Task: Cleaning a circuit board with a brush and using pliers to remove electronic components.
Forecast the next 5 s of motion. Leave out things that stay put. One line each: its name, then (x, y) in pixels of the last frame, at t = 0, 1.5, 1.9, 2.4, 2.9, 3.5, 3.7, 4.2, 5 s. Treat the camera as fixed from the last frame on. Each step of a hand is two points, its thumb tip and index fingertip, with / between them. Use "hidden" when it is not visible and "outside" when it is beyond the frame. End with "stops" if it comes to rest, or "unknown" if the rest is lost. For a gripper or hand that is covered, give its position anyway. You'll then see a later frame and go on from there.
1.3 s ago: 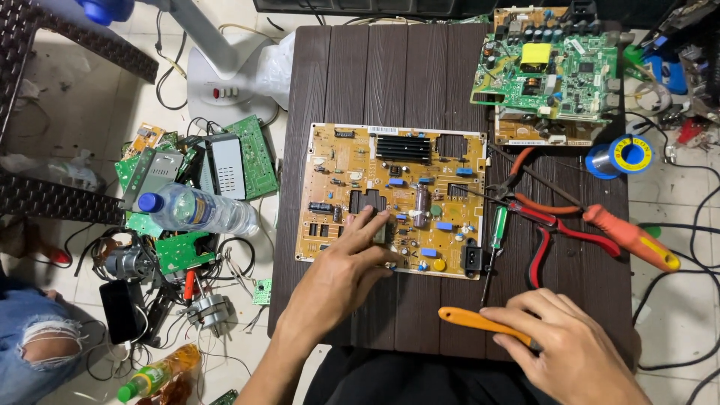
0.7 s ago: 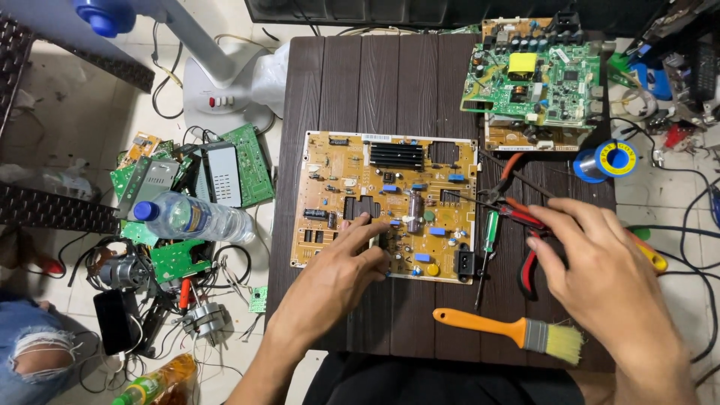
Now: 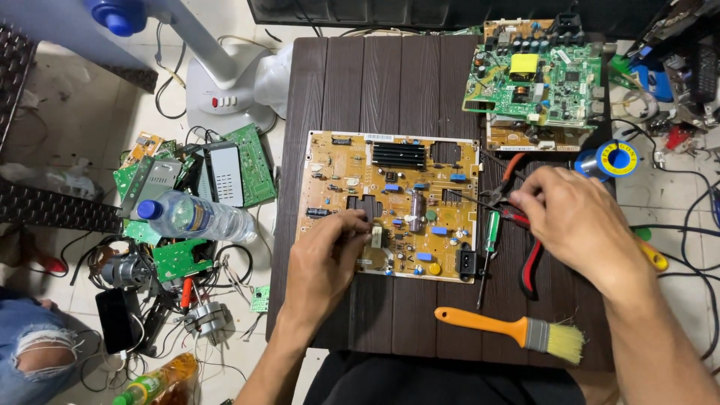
orange-handled cutting pliers: (506, 189) (468, 337) (489, 310) (460, 298) (475, 294) (482, 295) (481, 298) (467, 300) (465, 294)
left hand: (366, 240)/(363, 228) (450, 319)/(456, 306) (398, 274)/(398, 235) (412, 280)/(406, 250) (430, 281)/(410, 261) (425, 262)/(429, 252) (434, 266)/(431, 251) (439, 250)/(433, 251) (437, 254)/(435, 250)
right hand: (514, 199)/(525, 200) (445, 363)/(474, 299) (465, 316)/(485, 287) (443, 309)/(475, 281) (463, 299)/(492, 276) (475, 295)/(496, 274) (468, 301)/(492, 280) (446, 305)/(484, 285) (451, 297)/(486, 286)

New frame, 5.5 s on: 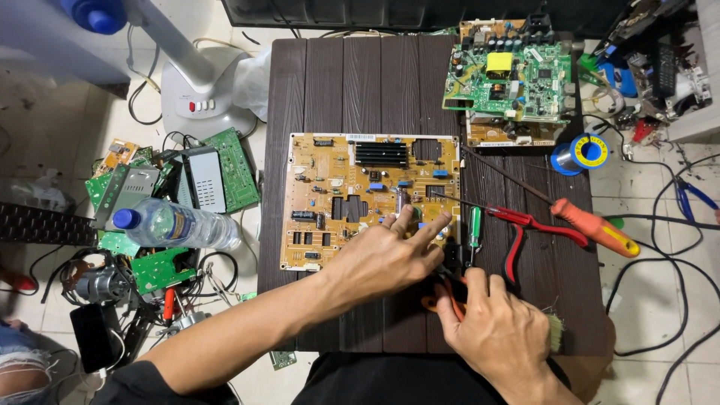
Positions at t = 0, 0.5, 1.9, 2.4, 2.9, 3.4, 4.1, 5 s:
orange-handled cutting pliers: (452, 289) (453, 290) (451, 283) (449, 283) (447, 281) (460, 289) (442, 206) (440, 206)
left hand: (420, 248)/(441, 240) (420, 242)/(416, 251) (397, 241)/(436, 235) (404, 248)/(432, 235) (410, 248)/(426, 236) (412, 242)/(416, 232) (378, 239)/(381, 226) (383, 250)/(386, 240)
right hand: (445, 287)/(474, 285) (443, 286)/(477, 295) (438, 287)/(466, 281) (435, 285)/(469, 278) (436, 282)/(472, 288) (446, 299)/(474, 279) (473, 242)/(479, 211) (496, 258)/(537, 237)

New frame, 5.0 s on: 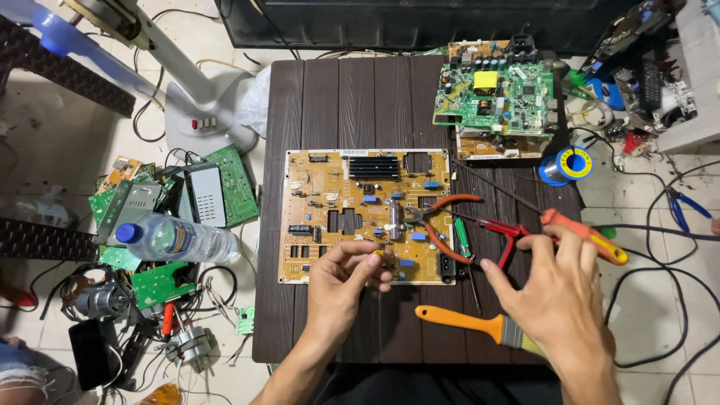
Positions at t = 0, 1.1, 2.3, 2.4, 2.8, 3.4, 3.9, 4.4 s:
red-and-black needle-nose pliers: (518, 237) (538, 255) (420, 284) (422, 283) (424, 276) (433, 275) (436, 277) (441, 279)
small yellow disc component: (380, 254) (379, 252) (386, 254) (386, 254) (390, 250) (394, 248) (398, 251) (398, 254)
left hand: (376, 259)/(379, 250) (377, 257)/(380, 245) (385, 259)/(391, 246) (386, 259)/(392, 246) (390, 256)/(395, 243) (392, 254)/(396, 242) (394, 257)/(398, 244) (395, 259)/(401, 248)
right hand: (487, 267)/(527, 245) (533, 267)/(545, 277) (446, 310)/(467, 298) (447, 310)/(464, 289) (444, 304)/(439, 278) (448, 303)/(444, 294) (444, 303)/(435, 291) (454, 301)/(443, 295)

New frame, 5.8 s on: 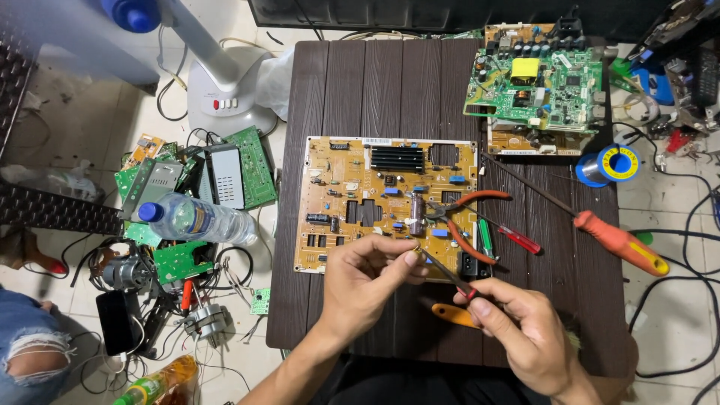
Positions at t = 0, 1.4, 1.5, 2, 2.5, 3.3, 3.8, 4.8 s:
right hand: (476, 302)/(456, 302) (482, 304)/(465, 294) (482, 304)/(464, 296) (481, 300)/(462, 286) (477, 302)/(457, 288) (473, 304)/(461, 286) stops

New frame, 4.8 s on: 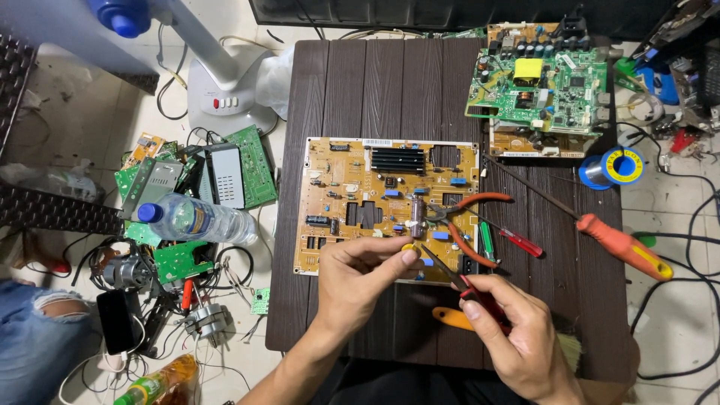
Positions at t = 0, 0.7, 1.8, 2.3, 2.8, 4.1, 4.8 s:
left hand: (413, 256)/(412, 243) (415, 257)/(415, 244) (417, 256)/(416, 247) (418, 258)/(418, 246) (421, 259)/(419, 246) (415, 251)/(431, 240) (418, 250)/(422, 237)

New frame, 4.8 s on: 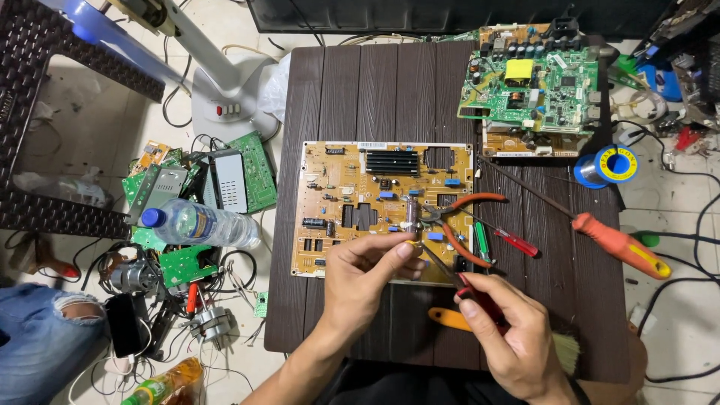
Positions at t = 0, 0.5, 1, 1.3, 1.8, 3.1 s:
red-and-black needle-nose pliers: (464, 290) (464, 289) (462, 290) (460, 290) (465, 288) (493, 284)
right hand: (467, 304)/(461, 278) (465, 303)/(460, 279) (468, 301)/(450, 284) (469, 302)/(442, 288) (466, 300)/(460, 277) (494, 301)/(480, 281)

